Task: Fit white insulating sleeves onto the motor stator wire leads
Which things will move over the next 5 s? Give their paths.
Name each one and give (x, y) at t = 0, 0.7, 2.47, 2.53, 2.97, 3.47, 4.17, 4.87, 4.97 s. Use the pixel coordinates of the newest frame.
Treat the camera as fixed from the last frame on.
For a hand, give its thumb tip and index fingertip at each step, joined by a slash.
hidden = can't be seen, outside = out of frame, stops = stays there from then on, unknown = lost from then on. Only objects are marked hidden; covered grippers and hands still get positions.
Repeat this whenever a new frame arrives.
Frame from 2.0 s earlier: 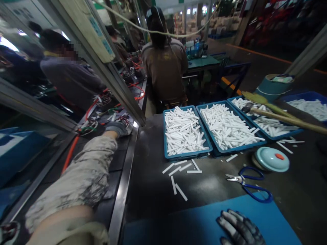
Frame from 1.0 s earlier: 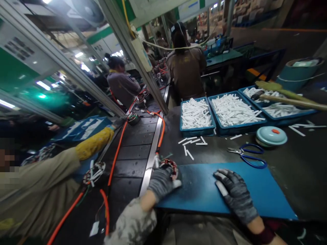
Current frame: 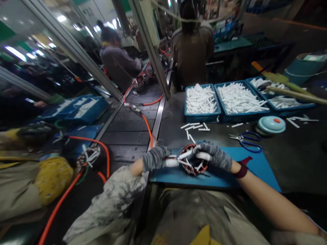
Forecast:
copper-wound stator with orange cable: (193, 161) (194, 158) (185, 160) (184, 160) (184, 159) (183, 161) (183, 161) (183, 156) (185, 152)
white insulating sleeve: hidden hidden (193, 137) (195, 138) (208, 156) (205, 157) (201, 158) (199, 150) (199, 145)
white insulating sleeve: hidden hidden hidden hidden hidden hidden hidden (186, 123) (195, 122)
left hand: (176, 161)/(173, 155) (192, 158)/(191, 154) (188, 167)/(189, 161) (188, 168)/(189, 162) (181, 170)/(185, 162) (183, 172)/(188, 163) (187, 170)/(187, 161) (191, 170)/(189, 154) (193, 166)/(190, 150)
right hand: (196, 155)/(193, 154) (199, 158)/(194, 154) (195, 146)/(193, 143) (197, 145)/(195, 142) (210, 158)/(209, 156) (193, 157)/(199, 164) unknown

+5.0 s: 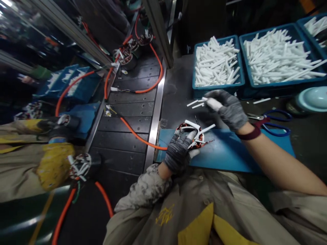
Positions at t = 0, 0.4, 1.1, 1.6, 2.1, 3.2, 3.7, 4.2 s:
copper-wound stator with orange cable: (191, 137) (190, 137) (191, 136) (190, 136) (197, 142) hidden (106, 166) (106, 166)
white insulating sleeve: (208, 129) (209, 128) (211, 128) (211, 128) (223, 147) hidden (108, 153) (108, 153)
white insulating sleeve: (206, 99) (222, 137) (207, 146) (204, 144) (211, 156) hidden hidden (115, 162)
left hand: (199, 150)/(196, 133) (197, 147)/(200, 138) (196, 143)/(201, 138) (198, 145)/(201, 136) (199, 157)/(204, 153) unknown
right hand: (205, 101)/(203, 99) (220, 138)/(217, 135) (205, 136)/(204, 152) (206, 138)/(202, 153) (243, 144)/(238, 143) (234, 148)/(229, 144) stops

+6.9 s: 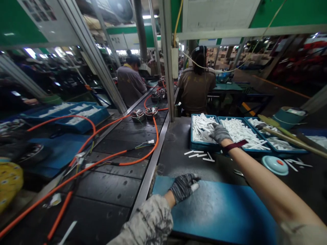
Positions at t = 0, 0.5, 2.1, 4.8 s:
copper-wound stator with orange cable: (151, 113) (151, 113) (151, 113) (141, 149)
handful of white sleeves: (213, 129) (213, 152) (216, 160) (216, 160)
left hand: (197, 185)/(200, 178) (197, 185)/(199, 177) (198, 186)/(201, 178) (145, 156)/(143, 144)
right hand: (206, 128)/(208, 124) (213, 159)/(208, 148) (207, 137)/(206, 132) (226, 212)/(218, 203)

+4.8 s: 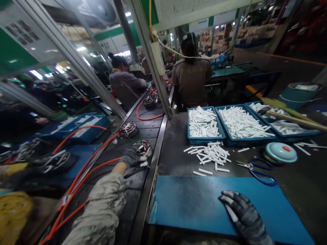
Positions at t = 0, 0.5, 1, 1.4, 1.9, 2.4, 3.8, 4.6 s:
copper-wound stator with orange cable: (143, 150) (161, 168) (191, 198) (195, 195) (195, 197) (195, 199) (195, 195) (193, 187)
white insulating sleeve: (205, 171) (205, 171) (205, 171) (205, 171) (205, 171) (205, 171) (205, 171) (223, 188)
right hand: (230, 205)/(220, 197) (229, 203)/(218, 196) (228, 202)/(220, 195) (224, 197)/(217, 191) (206, 196)/(198, 191) (193, 201)/(195, 199) (211, 192)/(211, 188) (225, 191)/(221, 188)

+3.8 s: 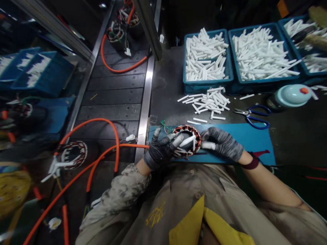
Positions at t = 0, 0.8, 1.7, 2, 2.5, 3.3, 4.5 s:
white insulating sleeve: (200, 120) (216, 134) (206, 134) (205, 132) (209, 133) stops
white insulating sleeve: (219, 118) (219, 118) (219, 118) (219, 118) (218, 118) (208, 143) (199, 147)
left hand: (178, 149)/(184, 139) (183, 152)/(189, 145) (187, 145)/(193, 134) (188, 144)/(194, 134) (190, 151)/(194, 142) (192, 150)/(196, 142) (189, 150)/(194, 144)
right hand: (202, 137)/(202, 134) (217, 137)/(213, 134) (204, 136)/(203, 138) (198, 132)/(213, 147) (219, 118)/(220, 117) (213, 146)/(207, 140) (198, 139)/(197, 156)

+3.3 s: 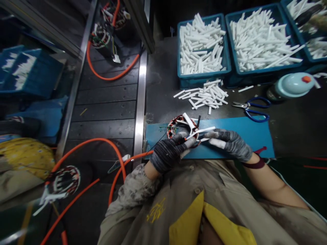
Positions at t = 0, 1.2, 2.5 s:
white insulating sleeve: (206, 129) (207, 130) (211, 138)
white insulating sleeve: (206, 140) (196, 144) (202, 145)
right hand: (211, 142)/(204, 136) (196, 136)/(195, 152) (221, 135)/(217, 136)

